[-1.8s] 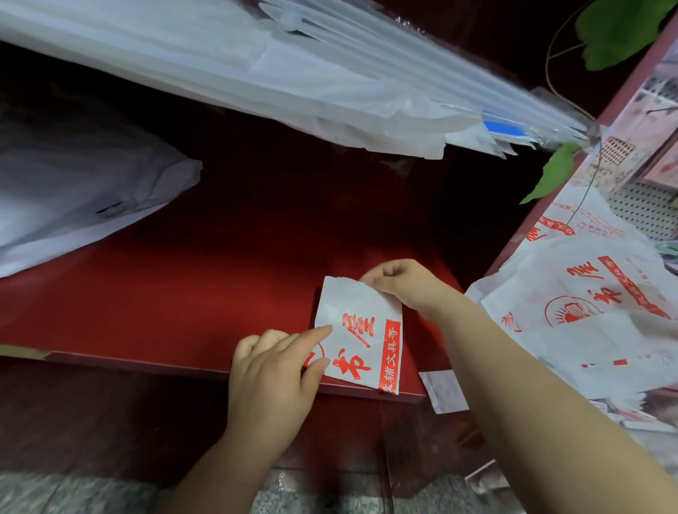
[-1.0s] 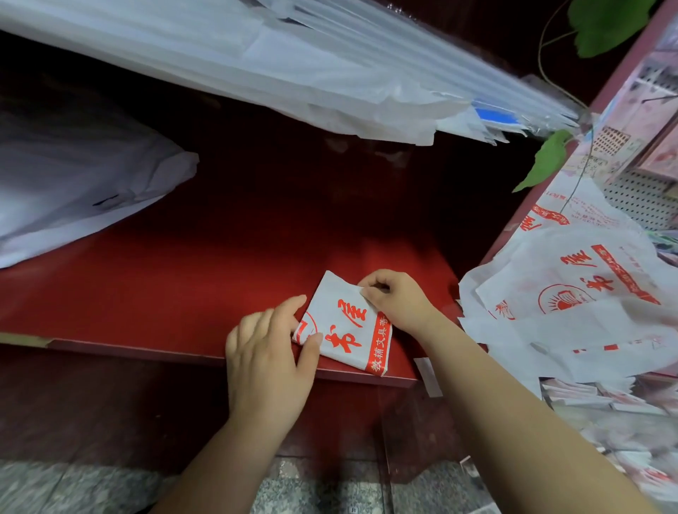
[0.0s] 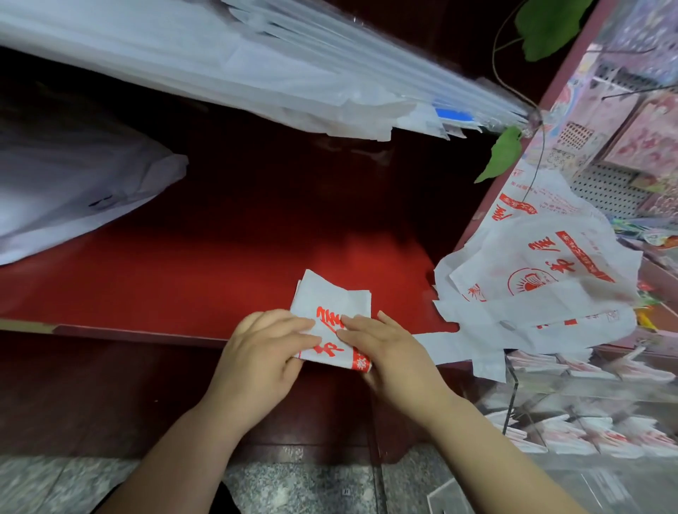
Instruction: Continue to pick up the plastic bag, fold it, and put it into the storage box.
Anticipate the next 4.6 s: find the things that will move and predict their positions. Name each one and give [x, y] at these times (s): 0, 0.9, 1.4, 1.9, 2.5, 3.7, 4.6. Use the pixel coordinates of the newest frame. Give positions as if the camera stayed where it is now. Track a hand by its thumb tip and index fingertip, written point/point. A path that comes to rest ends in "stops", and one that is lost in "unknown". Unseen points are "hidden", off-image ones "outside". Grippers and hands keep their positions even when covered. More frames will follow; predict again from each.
white plastic bag with red print: [333, 321] [332, 318] [338, 321] [325, 330] [347, 346] outside outside
left hand: [299, 354]/[318, 345] [307, 319]/[297, 334] [334, 332]/[329, 312] [310, 396]/[317, 324] [328, 342]/[350, 335] outside outside
right hand: [350, 364]/[336, 340] [361, 311]/[369, 291] [357, 305]/[355, 295] [331, 321]/[329, 313] [368, 355]/[357, 346] [664, 443]/outside [640, 452]/[653, 429]

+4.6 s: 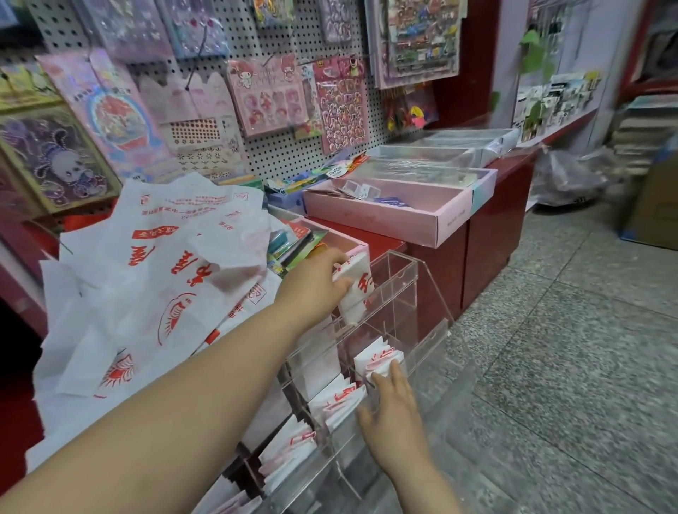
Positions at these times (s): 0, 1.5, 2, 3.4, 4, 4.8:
white plastic bag with red print: [355, 284] [344, 315] [344, 315] hidden hidden hidden
white plastic bag with red print: [180, 286] [197, 297] [153, 318] outside outside hidden
left hand: [350, 273]/[347, 255] [216, 347]/[183, 302] [84, 355]/[94, 352] outside outside unknown
right hand: [361, 393]/[369, 354] [266, 421]/[268, 352] [258, 410]/[263, 342] outside/[1, 448] outside unknown

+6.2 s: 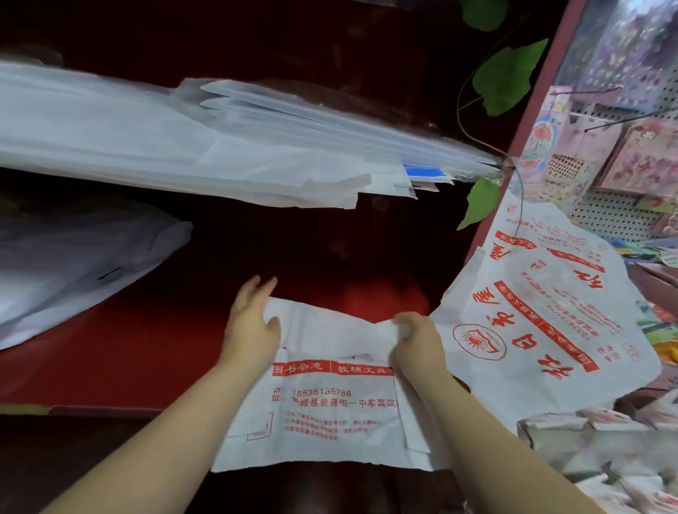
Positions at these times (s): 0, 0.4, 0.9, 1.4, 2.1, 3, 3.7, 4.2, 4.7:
white plastic bag with red print: [334, 387] [328, 392] [334, 393] [330, 397] [337, 367] [322, 364] [313, 358] [307, 367] [285, 398]
left hand: [269, 310]/[272, 271] [298, 329]/[295, 302] [300, 325]/[299, 301] [250, 499]/[264, 387] [236, 352]/[244, 374] [239, 338]/[226, 307] [284, 343]/[286, 313] [283, 390]/[265, 335] [181, 491]/[225, 419]
right hand: [409, 342]/[397, 314] [349, 315]/[346, 283] [370, 332]/[377, 331] outside/[410, 422] [433, 367]/[448, 394] [407, 335]/[419, 341] [306, 358]/[310, 326] [371, 376]/[369, 361] [314, 437]/[310, 357]

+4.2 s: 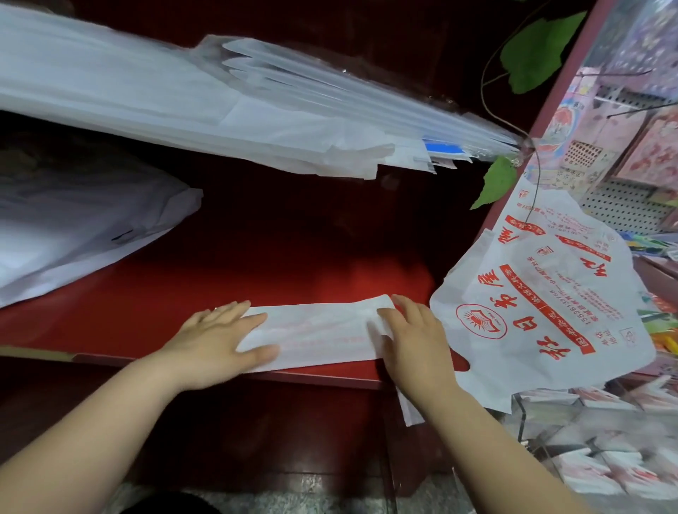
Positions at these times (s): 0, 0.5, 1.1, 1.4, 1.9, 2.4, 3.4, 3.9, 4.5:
white plastic bag with red print: [316, 334] [294, 361] [339, 354] [349, 326] [344, 324] [346, 322] [342, 336] [344, 339] [332, 348]
left hand: [294, 352]/[275, 302] [195, 438]/[237, 376] [306, 412]/[320, 356] [333, 356]/[330, 340] [323, 301]/[313, 323] [353, 331]/[349, 300] [324, 332]/[303, 348] [334, 325]/[330, 305] [338, 373]/[342, 307]
right hand: [376, 346]/[374, 332] [320, 397]/[318, 325] [356, 379]/[344, 368] [366, 348]/[374, 375] [376, 324]/[382, 335] [362, 309]/[374, 325] [367, 347]/[363, 333] [364, 317]/[369, 313] [318, 387]/[333, 349]

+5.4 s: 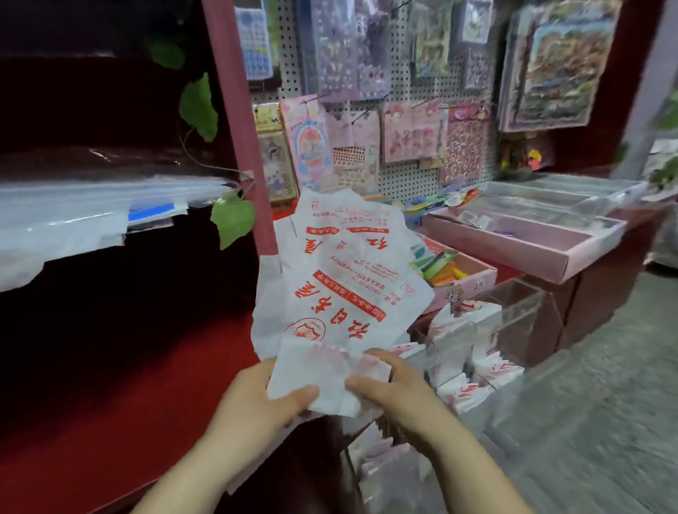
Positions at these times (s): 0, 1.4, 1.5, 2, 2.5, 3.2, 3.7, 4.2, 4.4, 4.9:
white plastic bag with red print: [326, 378] [481, 250] [484, 256] [482, 287] [497, 292] [476, 289] [483, 305] [483, 304] [483, 304] hidden
left hand: [320, 386]/[315, 381] [471, 250]/[476, 252] [477, 256]/[475, 252] [471, 286]/[474, 279] [481, 286]/[489, 288] [457, 278]/[458, 284] [476, 293]/[477, 285] [439, 325]/[444, 323] [296, 393]/[308, 380] [206, 430]/[204, 451]
right hand: [345, 383]/[339, 368] [472, 340]/[496, 305] [473, 340]/[500, 305] [478, 341]/[502, 306] [480, 342]/[500, 309] [484, 342]/[500, 311] [480, 339]/[506, 309] [485, 324]/[492, 305] [408, 314]/[408, 305] [278, 429]/[259, 372]

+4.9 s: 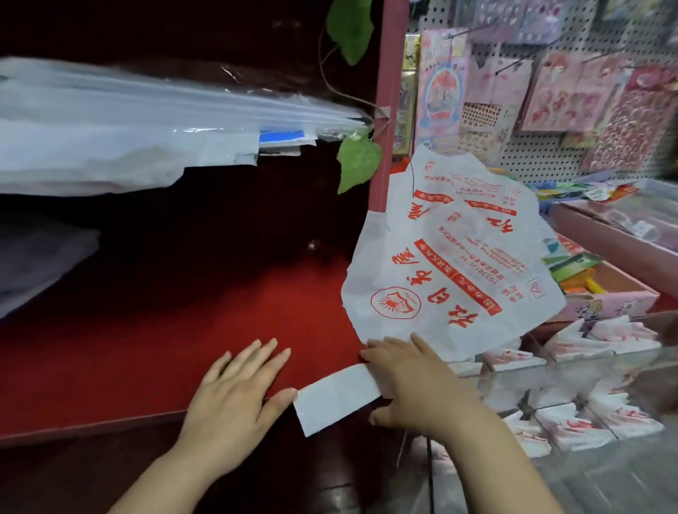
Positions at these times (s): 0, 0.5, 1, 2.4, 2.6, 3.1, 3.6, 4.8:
white plastic bag with red print: [453, 281] [448, 279] [374, 344] [305, 380] [293, 383] [273, 387] [291, 410] [308, 344]
left hand: [292, 374]/[282, 389] [268, 380]/[292, 353] [96, 348]/[122, 334] [156, 361]/[129, 391] [140, 351]/[110, 387] [123, 344]/[127, 349] [95, 393]/[85, 384] [58, 228]/[30, 180]
right hand: [360, 396]/[348, 332] [365, 344]/[341, 321] [175, 302]/[210, 305] [299, 284]/[299, 292] [282, 289]/[288, 283] [303, 289]/[307, 302] [375, 344]/[366, 352] [481, 291]/[473, 241]

